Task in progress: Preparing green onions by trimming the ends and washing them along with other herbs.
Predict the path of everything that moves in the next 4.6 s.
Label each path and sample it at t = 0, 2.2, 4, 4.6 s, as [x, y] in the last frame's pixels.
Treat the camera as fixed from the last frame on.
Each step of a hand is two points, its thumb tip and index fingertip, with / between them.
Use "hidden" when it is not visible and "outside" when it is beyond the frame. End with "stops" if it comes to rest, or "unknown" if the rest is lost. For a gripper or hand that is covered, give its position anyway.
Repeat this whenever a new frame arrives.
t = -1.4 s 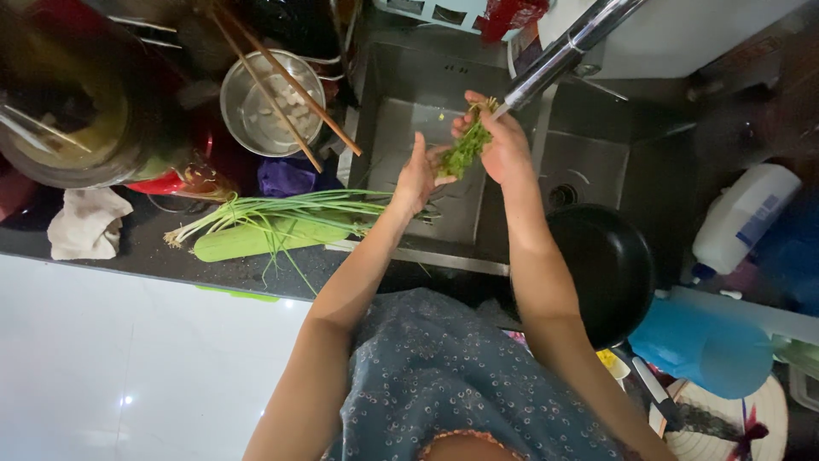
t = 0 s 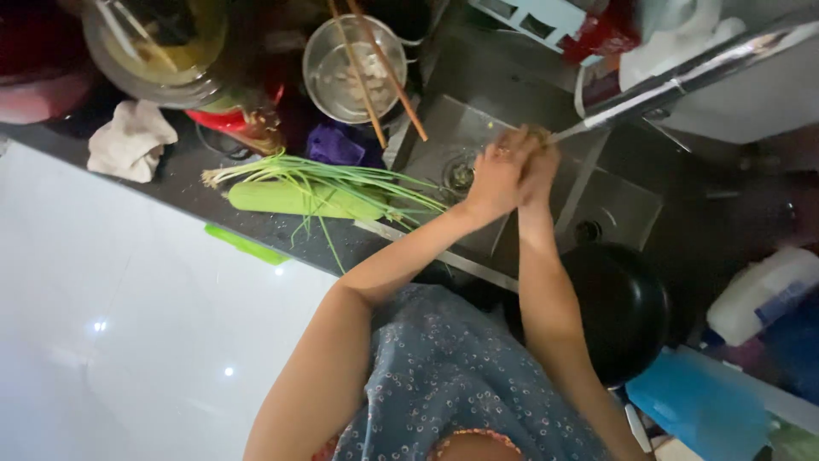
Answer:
bunch of leafy green herbs: [527, 143] [404, 243] [565, 190] hidden
bunch of green onions: [320, 177] [320, 177] [420, 167] [402, 168]
chrome faucet lever: [671, 137] [675, 116] hidden hidden
left hand: [538, 171]/[535, 139] [427, 269]/[423, 254] [332, 176]/[316, 164] [326, 181]/[301, 165]
right hand: [525, 139]/[519, 135] [721, 132]/[716, 113] [546, 187]/[541, 201] [572, 224]/[573, 225]

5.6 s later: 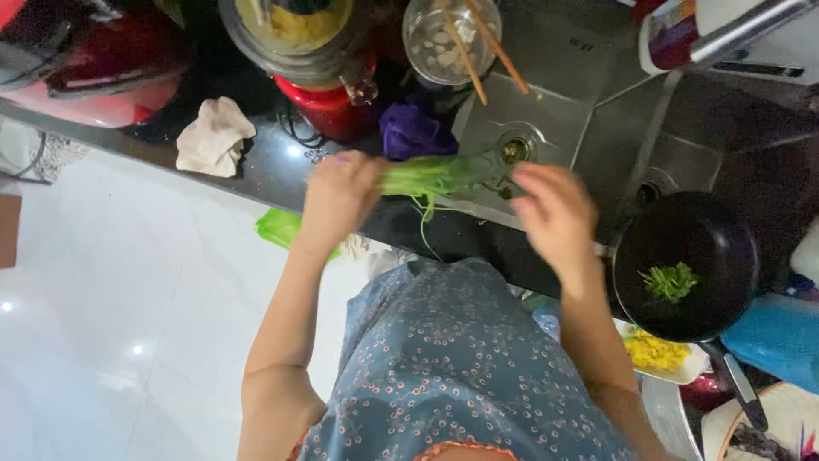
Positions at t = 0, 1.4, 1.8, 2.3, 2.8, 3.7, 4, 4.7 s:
bunch of green onions: [412, 177] [537, 178] [538, 173] [535, 164] [559, 163] [569, 188] [580, 190] [582, 191]
kitchen knife with brown handle: hidden hidden hidden hidden [659, 101] [606, 172] [593, 159] [594, 163]
left hand: [376, 188]/[378, 162] [527, 164]/[529, 171] [540, 180]/[541, 188] [538, 165]/[540, 175] [561, 156]/[572, 155] [570, 178]/[572, 174] [582, 182]/[579, 178] [583, 187]/[580, 183]
right hand: [520, 201]/[525, 177] outside outside outside [669, 233]/[642, 222] [581, 219]/[581, 204] [606, 209]/[628, 169] [608, 211]/[603, 178]

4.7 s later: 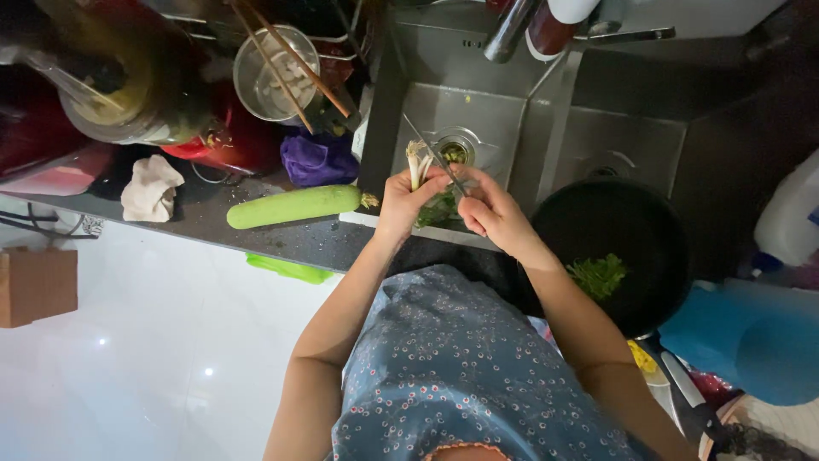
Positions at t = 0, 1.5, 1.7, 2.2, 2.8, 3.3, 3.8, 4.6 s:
bunch of green onions: [429, 190] [435, 193] [440, 191] [404, 191] [407, 190] [416, 190] [408, 174] [436, 168]
kitchen knife with brown handle: [438, 158] [434, 162] [462, 168] [426, 171] [433, 162] [457, 135] [510, 45] [522, 79]
left hand: [443, 181]/[445, 176] [443, 184]/[452, 181] [448, 189]/[455, 190] [449, 192]/[442, 189] [457, 191]/[455, 177] [448, 188]/[451, 170] [433, 167]/[442, 161] [428, 137]/[438, 116]
right hand: [464, 202]/[454, 169] [462, 202]/[453, 171] [471, 188]/[467, 167] [466, 208]/[461, 161] [465, 199]/[460, 181] [485, 155]/[496, 107] [518, 77]/[525, 44] [437, 175]/[443, 141]

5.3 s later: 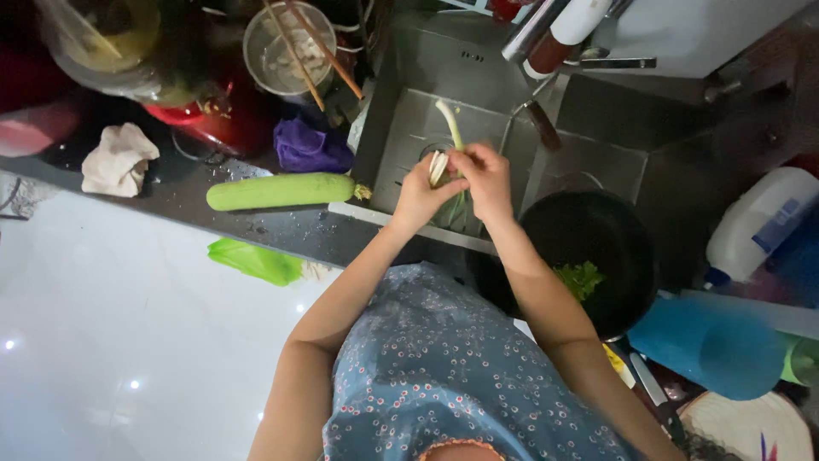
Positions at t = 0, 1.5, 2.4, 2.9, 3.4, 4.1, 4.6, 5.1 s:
bunch of green onions: [452, 177] [437, 179] [460, 173] [451, 158] [461, 189] [499, 163] [498, 168] [456, 164]
left hand: [464, 183]/[454, 167] [423, 133]/[443, 144] [456, 170]/[472, 166] [452, 148]/[455, 147] [445, 117]/[446, 110] [447, 144]/[449, 139] [475, 172]/[479, 159] [453, 141]/[453, 142]
right hand: [455, 156]/[454, 154] [475, 140]/[472, 141] [477, 142]/[474, 144] [460, 147]/[472, 127] [480, 171]/[481, 161] [552, 136]/[540, 142] [540, 136]/[535, 139] [481, 152]/[484, 144]

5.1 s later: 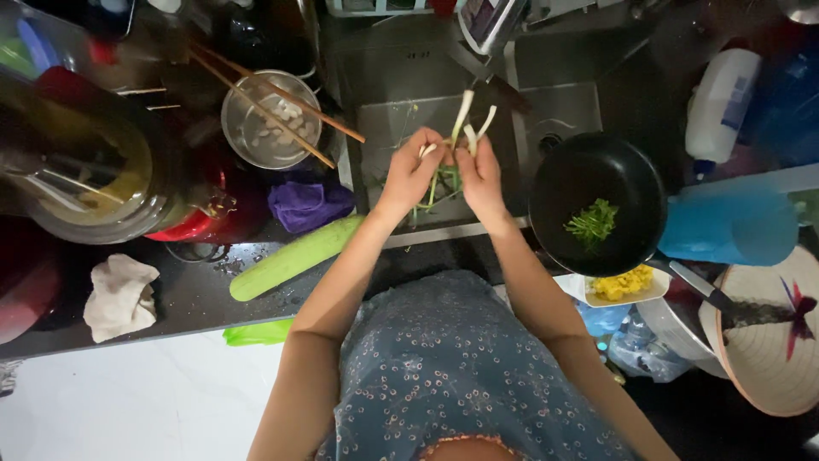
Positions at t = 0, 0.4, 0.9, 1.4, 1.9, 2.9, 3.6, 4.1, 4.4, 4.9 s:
bunch of green onions: [447, 169] [452, 178] [490, 195] [450, 179] [441, 191] [455, 196] [486, 164] [477, 183] [451, 177] [444, 179]
left hand: [438, 149]/[438, 150] [444, 148]/[445, 137] [406, 125]/[393, 112] [417, 118]/[452, 125] [396, 115]/[431, 121] [374, 121]/[387, 118] [441, 193]/[434, 193] [427, 186]/[424, 185] [426, 168]/[435, 168] [432, 136]/[453, 127]
right hand: [463, 148]/[463, 140] [464, 159]/[463, 148] [503, 182]/[493, 182] [459, 165]/[459, 151] [442, 176]/[453, 166] [460, 194]/[461, 193] [503, 127]/[503, 129] [466, 149]/[468, 137] [453, 146]/[449, 151] [439, 164]/[440, 158]

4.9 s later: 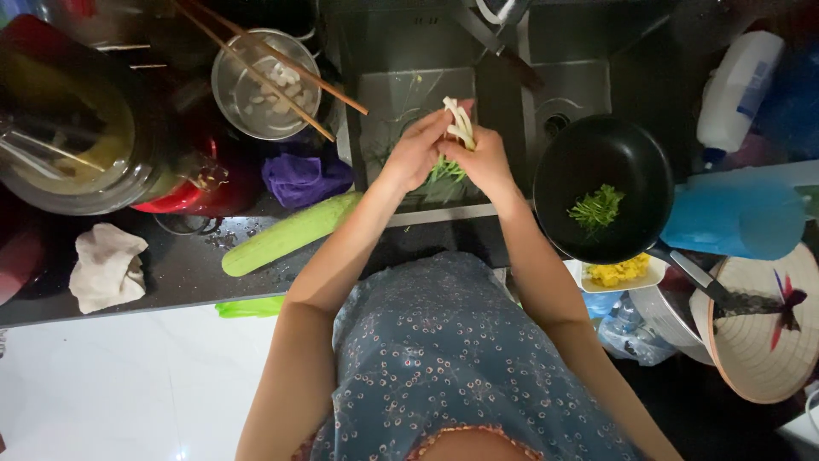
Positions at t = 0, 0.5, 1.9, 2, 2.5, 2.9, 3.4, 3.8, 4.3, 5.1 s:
bunch of green onions: [449, 160] [478, 154] [499, 160] [495, 160] [484, 188] [496, 181] [518, 127] [552, 105] [559, 93] [559, 94]
left hand: [440, 114]/[462, 106] [463, 151]/[461, 145] [492, 149]/[493, 124] [487, 140]/[488, 126] [428, 100]/[428, 95] [420, 125]/[422, 103] [467, 123]/[487, 143] [456, 160]/[474, 161] [463, 158]/[468, 125] [478, 177]/[483, 157]
right hand: [445, 144]/[446, 138] [482, 112]/[483, 118] [510, 105]/[507, 108] [499, 120]/[495, 114] [483, 164]/[477, 143] [505, 154]/[503, 139] [573, 66]/[575, 62] [655, 24]/[660, 17] [671, 17]/[668, 5] [675, 20]/[681, 3]

